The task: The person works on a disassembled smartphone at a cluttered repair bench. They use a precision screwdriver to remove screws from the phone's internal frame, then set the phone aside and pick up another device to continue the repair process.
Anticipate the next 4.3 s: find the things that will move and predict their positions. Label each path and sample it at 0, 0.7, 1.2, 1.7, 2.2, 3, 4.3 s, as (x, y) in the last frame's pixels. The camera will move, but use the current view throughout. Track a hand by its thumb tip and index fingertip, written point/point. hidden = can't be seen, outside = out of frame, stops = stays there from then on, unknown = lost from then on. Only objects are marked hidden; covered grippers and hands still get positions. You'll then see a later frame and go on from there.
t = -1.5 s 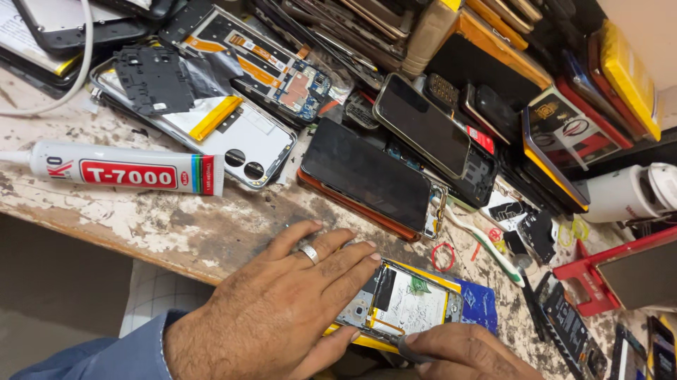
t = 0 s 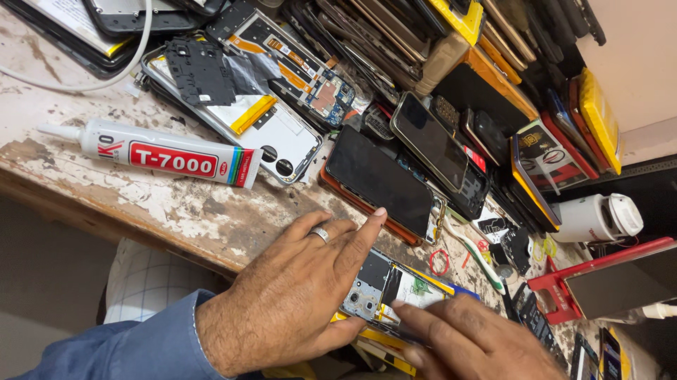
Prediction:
right hand: (415, 359)/(405, 319) (412, 344)/(399, 308) (422, 346)/(417, 312) (418, 342)/(437, 322) (418, 348)/(427, 320) (409, 344)/(416, 310) (408, 339)/(410, 316)

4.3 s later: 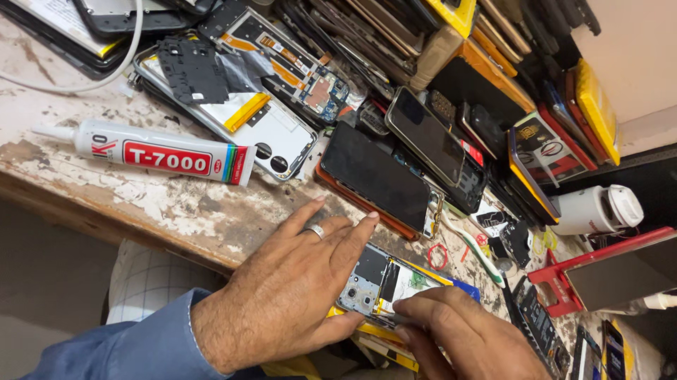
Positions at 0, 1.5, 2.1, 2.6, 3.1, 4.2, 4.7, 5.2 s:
silver precision screwdriver: (407, 320) hidden (365, 339) (390, 341) hidden (540, 377) (463, 311) hidden
opened grey smartphone with white battery: (391, 290) (386, 292) (393, 304) (401, 303) (401, 303) (405, 305) (392, 301) (442, 328)
left hand: (358, 322)/(368, 212) (305, 291)/(340, 222) (328, 322)/(358, 248) (325, 312)/(332, 286) (309, 327)/(310, 327) (398, 347)/(419, 279) (381, 338)/(401, 264) (453, 352)/(461, 338)
right hand: (406, 333)/(408, 310) (348, 328)/(356, 305) (395, 368)/(406, 358) (417, 348)/(429, 347) outside (513, 363)/(524, 340) (445, 307)/(436, 302) (455, 369)/(465, 353)

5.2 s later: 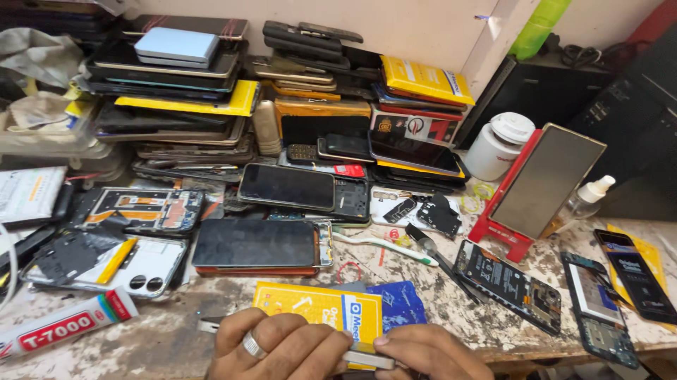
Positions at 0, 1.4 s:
left hand: (344, 354)/(339, 337) (330, 308)/(327, 301)
right hand: (385, 366)/(382, 346) (398, 315)/(390, 287)

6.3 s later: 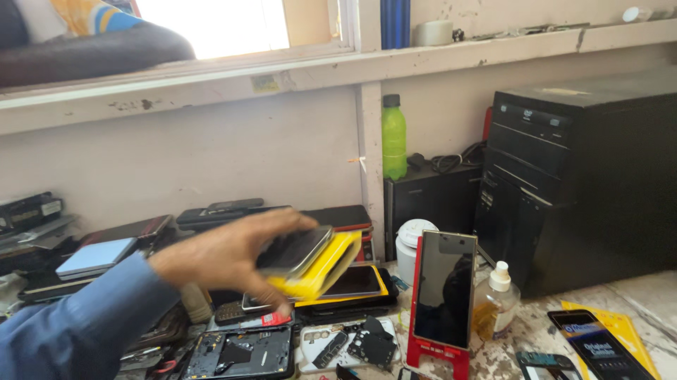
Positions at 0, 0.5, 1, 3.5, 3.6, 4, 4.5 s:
black smartphone with olive rim: (293, 250) (338, 210) (340, 205) hidden hidden hidden (325, 200)
yellow padded packet: (317, 269) (347, 221) (348, 218) (130, 270) stops
left hand: (287, 315)/(316, 229) (344, 241)/(331, 208) (349, 234)/(329, 188) outside outside outside outside

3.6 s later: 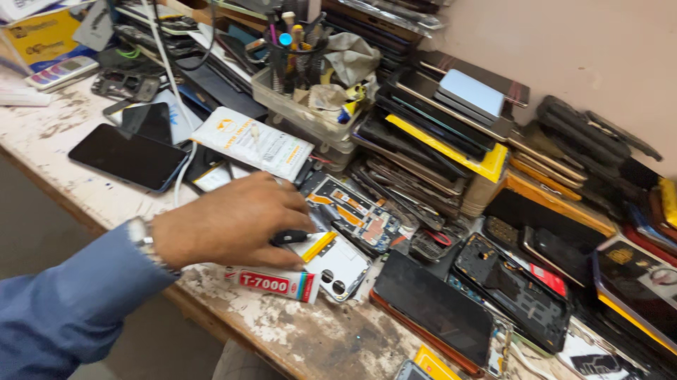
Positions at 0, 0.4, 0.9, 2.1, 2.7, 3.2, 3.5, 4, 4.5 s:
silver precision screwdriver: hidden hidden hidden (459, 338) outside outside outside outside outside
opened grey smartphone with white battery: (413, 374) (413, 374) (413, 374) (413, 374) (413, 374) (413, 374) (413, 374) outside outside
left hand: (294, 261)/(306, 229) (307, 266)/(310, 238) (303, 272)/(311, 250) (373, 347)/(380, 322) outside outside outside outside outside

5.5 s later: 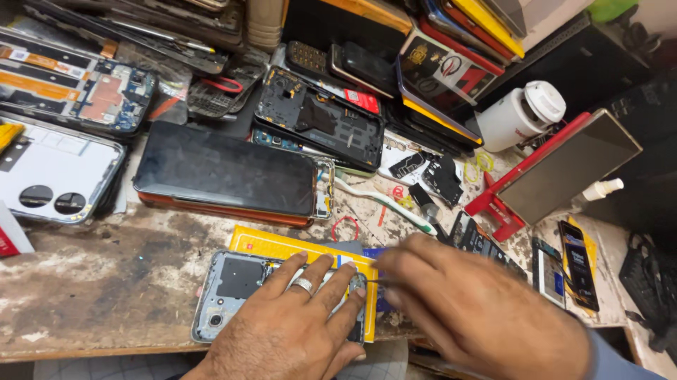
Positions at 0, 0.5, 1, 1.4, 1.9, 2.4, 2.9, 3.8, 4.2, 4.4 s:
silver precision screwdriver: (391, 281) (390, 277) (388, 273) (389, 271) (390, 267) (387, 267) (389, 267) (456, 253) (247, 94) (66, 59)
opened grey smartphone with white battery: (280, 300) (280, 298) (279, 297) (281, 297) (278, 292) (281, 292) (281, 292) (286, 283) (299, 227) hidden
left hand: (354, 357)/(351, 290) (356, 355)/(353, 289) (356, 355)/(353, 290) (348, 359)/(352, 291) (346, 355)/(355, 283) (345, 353)/(352, 284) (346, 353)/(353, 283) (336, 322)/(357, 277) (318, 236)/(323, 218) (265, 244)/(265, 229)
right hand: (400, 307)/(394, 277) (397, 294)/(385, 274) (387, 293)/(379, 268) (403, 294)/(398, 274) (391, 282)/(389, 255) (386, 275)/(382, 248) (391, 281)/(391, 257) (461, 271)/(467, 252) (268, 123)/(269, 86) (76, 76)/(61, 42)

